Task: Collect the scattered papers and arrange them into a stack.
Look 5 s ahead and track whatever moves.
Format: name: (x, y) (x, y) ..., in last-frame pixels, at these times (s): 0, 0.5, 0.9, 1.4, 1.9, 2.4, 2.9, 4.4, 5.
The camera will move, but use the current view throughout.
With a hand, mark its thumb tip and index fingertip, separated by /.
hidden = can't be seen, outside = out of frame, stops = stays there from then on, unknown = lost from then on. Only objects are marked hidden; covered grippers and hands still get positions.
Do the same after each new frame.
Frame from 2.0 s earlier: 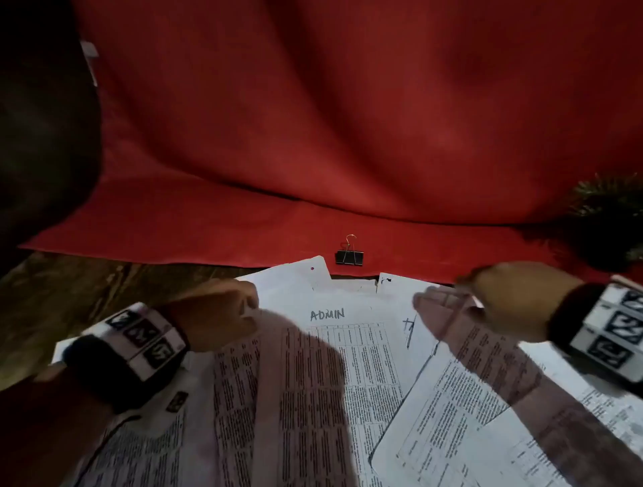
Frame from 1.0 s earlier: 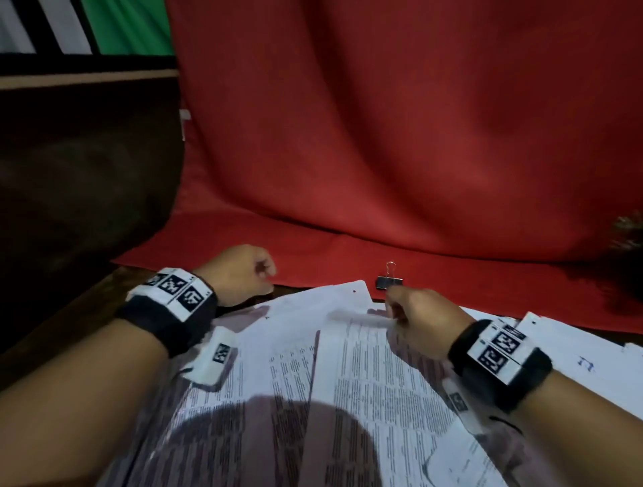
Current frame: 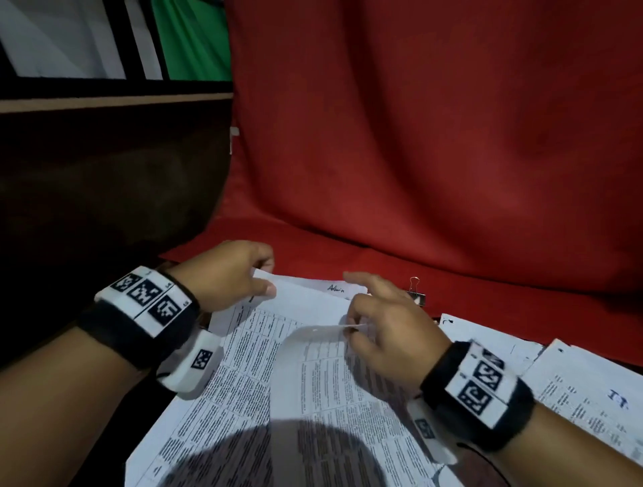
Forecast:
stack of printed papers with ADMIN sheet: (327, 402) (330, 322) (470, 202) (504, 271) (529, 322) (480, 330) (427, 273) (331, 254) (319, 256)
printed sheet with small Admin label: (337, 289) (374, 332) (420, 383) (420, 383) (383, 387) (447, 236) hidden hidden hidden
left hand: (276, 290)/(260, 279) (299, 146)/(289, 173) (288, 345)/(280, 333) (366, 342)/(359, 326) (358, 357)/(352, 312) (348, 273)/(353, 278) (306, 299)/(331, 274) (291, 268)/(296, 258) (278, 266)/(284, 250)
right hand: (355, 337)/(352, 332) (395, 233)/(400, 190) (563, 162)/(562, 153) unknown

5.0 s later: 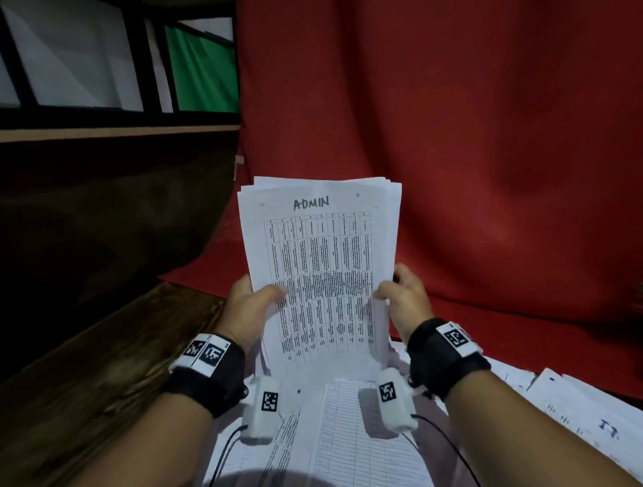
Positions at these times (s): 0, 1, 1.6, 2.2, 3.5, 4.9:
stack of printed papers with ADMIN sheet: (321, 281) (205, 265) (183, 285) (208, 299) (206, 297) (244, 261)
stock card sheets: (362, 442) (362, 442) (362, 457) (352, 466) (337, 423) (296, 259)
left hand: (282, 290)/(288, 275) (196, 305)/(209, 297) (194, 321)/(201, 326) (199, 331)/(208, 330) (201, 327)/(210, 322) (259, 276)/(263, 261)
right hand: (375, 296)/(373, 283) (419, 376)/(431, 366) (392, 360)/(392, 360) (371, 364)/(371, 355) (370, 331)/(362, 325) (325, 152)/(326, 143)

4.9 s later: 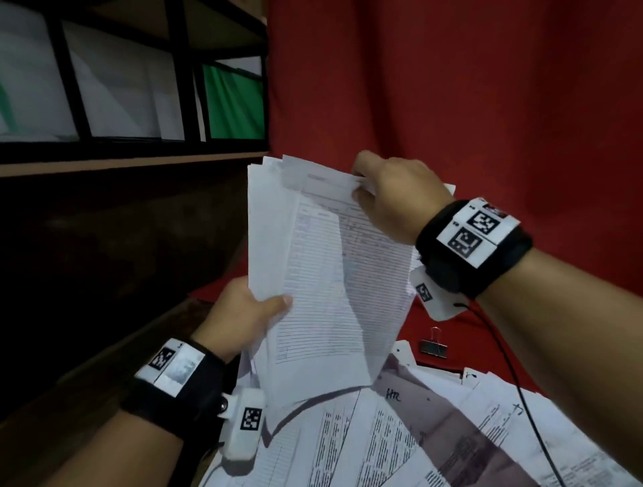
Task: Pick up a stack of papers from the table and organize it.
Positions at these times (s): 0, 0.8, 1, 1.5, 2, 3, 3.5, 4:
stack of printed papers with ADMIN sheet: (276, 281) (323, 296) (320, 313) (313, 304) (348, 324) (397, 337) (421, 343) (413, 360)
left hand: (290, 296)/(294, 281) (290, 307)/(287, 282) (283, 320)/(291, 301) (287, 309)/(291, 300) (334, 331)/(338, 328) unknown
right hand: (356, 181)/(357, 172) (376, 287)/(376, 264) (377, 306)/(369, 287) (431, 301)/(438, 283) outside unknown

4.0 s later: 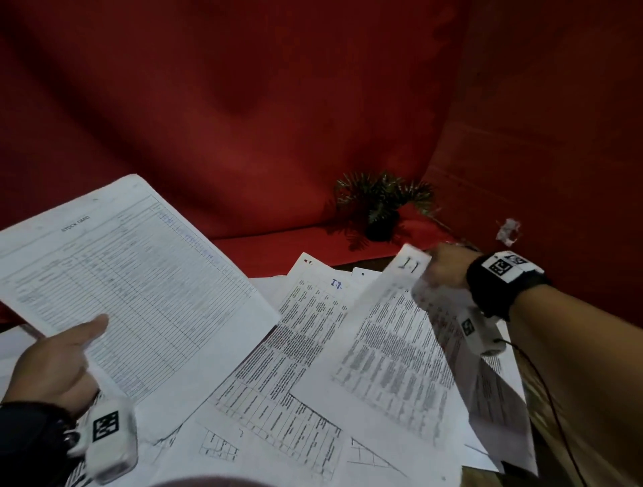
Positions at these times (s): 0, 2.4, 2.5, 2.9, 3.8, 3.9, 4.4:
stack of printed papers with ADMIN sheet: (131, 301) (133, 312) (136, 313) (139, 304) (19, 226) (3, 229) (45, 266)
printed sheets marked I.T: (392, 362) hidden (444, 304) (399, 154) (124, 220) (100, 222) hidden
left hand: (102, 316)/(106, 309) (106, 326)/(119, 323) (106, 322)/(122, 321) (114, 313)/(121, 298) (57, 226)/(60, 194) (38, 232)/(39, 200) outside

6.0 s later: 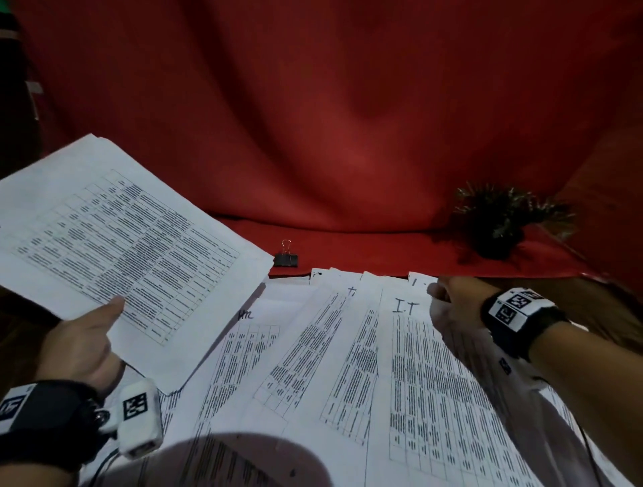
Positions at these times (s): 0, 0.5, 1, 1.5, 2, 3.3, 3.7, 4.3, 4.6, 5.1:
stack of printed papers with ADMIN sheet: hidden hidden hidden hidden hidden hidden hidden (180, 199) (217, 200) (230, 211)
printed sheets marked I.T: (442, 397) hidden hidden hidden hidden hidden hidden (304, 192) (271, 190) hidden

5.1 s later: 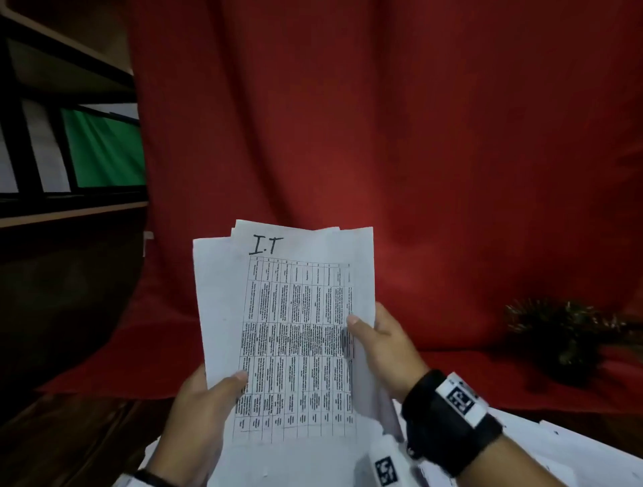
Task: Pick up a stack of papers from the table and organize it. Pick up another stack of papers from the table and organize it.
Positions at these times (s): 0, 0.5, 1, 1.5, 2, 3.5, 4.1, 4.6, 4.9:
stack of printed papers with ADMIN sheet: (291, 351) (272, 373) (259, 380) (164, 392) (152, 399) (73, 392) (68, 403) (79, 404) (82, 403)
left hand: (246, 370)/(247, 349) (231, 360)/(232, 347) (226, 406)/(228, 387) (143, 431)/(159, 423) (137, 442)/(150, 431) (79, 434)/(88, 421) (67, 446)/(85, 440) (74, 445)/(87, 436) (84, 442)/(93, 436)
right hand: (347, 314)/(341, 301) (325, 321)/(319, 308) (320, 388)/(305, 359) (370, 462)/(373, 427) (363, 440)/(361, 405) outside outside/(273, 465) (298, 453)/(295, 452) (320, 453)/(315, 455)

